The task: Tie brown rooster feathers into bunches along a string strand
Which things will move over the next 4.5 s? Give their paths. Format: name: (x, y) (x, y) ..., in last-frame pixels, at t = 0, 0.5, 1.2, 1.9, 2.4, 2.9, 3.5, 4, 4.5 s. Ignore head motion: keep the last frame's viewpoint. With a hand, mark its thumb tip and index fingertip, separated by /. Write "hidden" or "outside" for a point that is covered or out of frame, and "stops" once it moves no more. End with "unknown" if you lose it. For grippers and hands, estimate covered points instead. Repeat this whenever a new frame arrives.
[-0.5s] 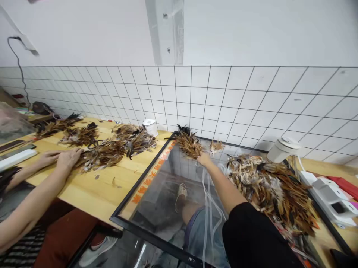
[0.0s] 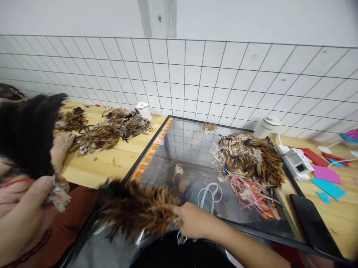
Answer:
long brown feather bundle with black tip and string: (140, 210) (188, 150) (184, 133) (116, 90) (178, 112) (191, 103) (182, 108) (195, 108) (164, 120)
black feather bunch: hidden (136, 146) (155, 142) stops
right hand: (180, 220)/(171, 214) (197, 181)/(198, 179) (185, 154)/(190, 161) (191, 194)/(188, 186) (189, 202)/(186, 194) (187, 181)/(186, 175) (191, 149)/(192, 147) (194, 152)/(189, 157) (184, 160)/(186, 166)

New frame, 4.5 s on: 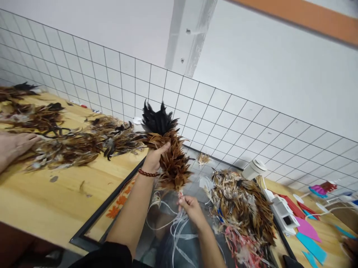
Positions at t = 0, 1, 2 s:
long brown feather bundle with black tip and string: (168, 149) (202, 145) (168, 101)
right hand: (179, 200)/(178, 207) (197, 190)/(193, 193) (189, 191)/(187, 177)

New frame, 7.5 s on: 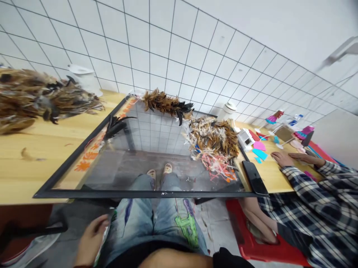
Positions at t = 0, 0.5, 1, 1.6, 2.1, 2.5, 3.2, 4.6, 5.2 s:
black feather bunch: (115, 126) (115, 126) (115, 126) (114, 129) (158, 121) (167, 127) (135, 120) (125, 118) (126, 125)
left hand: (113, 227)/(121, 223) (155, 140)/(160, 137) (148, 136)/(152, 131) (112, 138)/(103, 138) (165, 141)/(164, 141) (174, 145)/(173, 147) (129, 134)/(122, 132) (119, 130)/(113, 129) (149, 135)/(151, 132)

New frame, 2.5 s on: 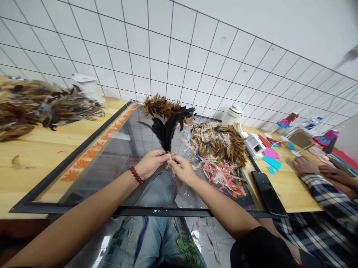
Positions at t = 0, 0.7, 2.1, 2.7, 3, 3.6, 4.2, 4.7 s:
black feather bunch: (166, 132) (133, 125) (123, 122) (116, 128) stops
short white string scrap: hidden hidden hidden hidden (185, 129) (136, 123) (108, 153) (108, 153)
left hand: (171, 152)/(171, 154) (125, 139)/(120, 137) (116, 135)/(111, 134) (146, 141)/(148, 137) (149, 144)/(154, 142) (166, 167)/(173, 168) (164, 160)/(167, 161) (136, 147)/(136, 147)
right hand: (169, 160)/(167, 162) (204, 239)/(201, 213) (210, 217)/(211, 208) (194, 136)/(195, 137) (188, 136)/(189, 134) (148, 125)/(151, 126) (180, 120)/(179, 121) (152, 140)/(151, 140)

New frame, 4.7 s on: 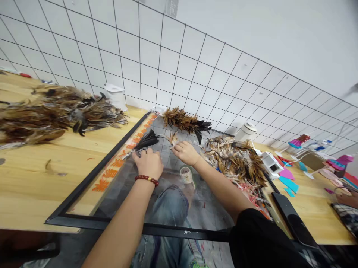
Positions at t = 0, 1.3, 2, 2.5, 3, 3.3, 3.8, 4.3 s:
black feather bunch: (147, 140) (147, 140) (147, 140) (147, 140) (153, 131) (155, 127) stops
small tan feather tuft: (172, 139) (173, 143) (166, 137) stops
left hand: (160, 158)/(159, 158) (169, 158)/(170, 154) (154, 151)/(145, 148) (169, 150)/(168, 150) unknown
right hand: (174, 152)/(172, 151) (182, 155)/(178, 149) (162, 143)/(165, 142) (175, 151)/(178, 146) (173, 162)/(170, 155) (172, 162)/(169, 157) stops

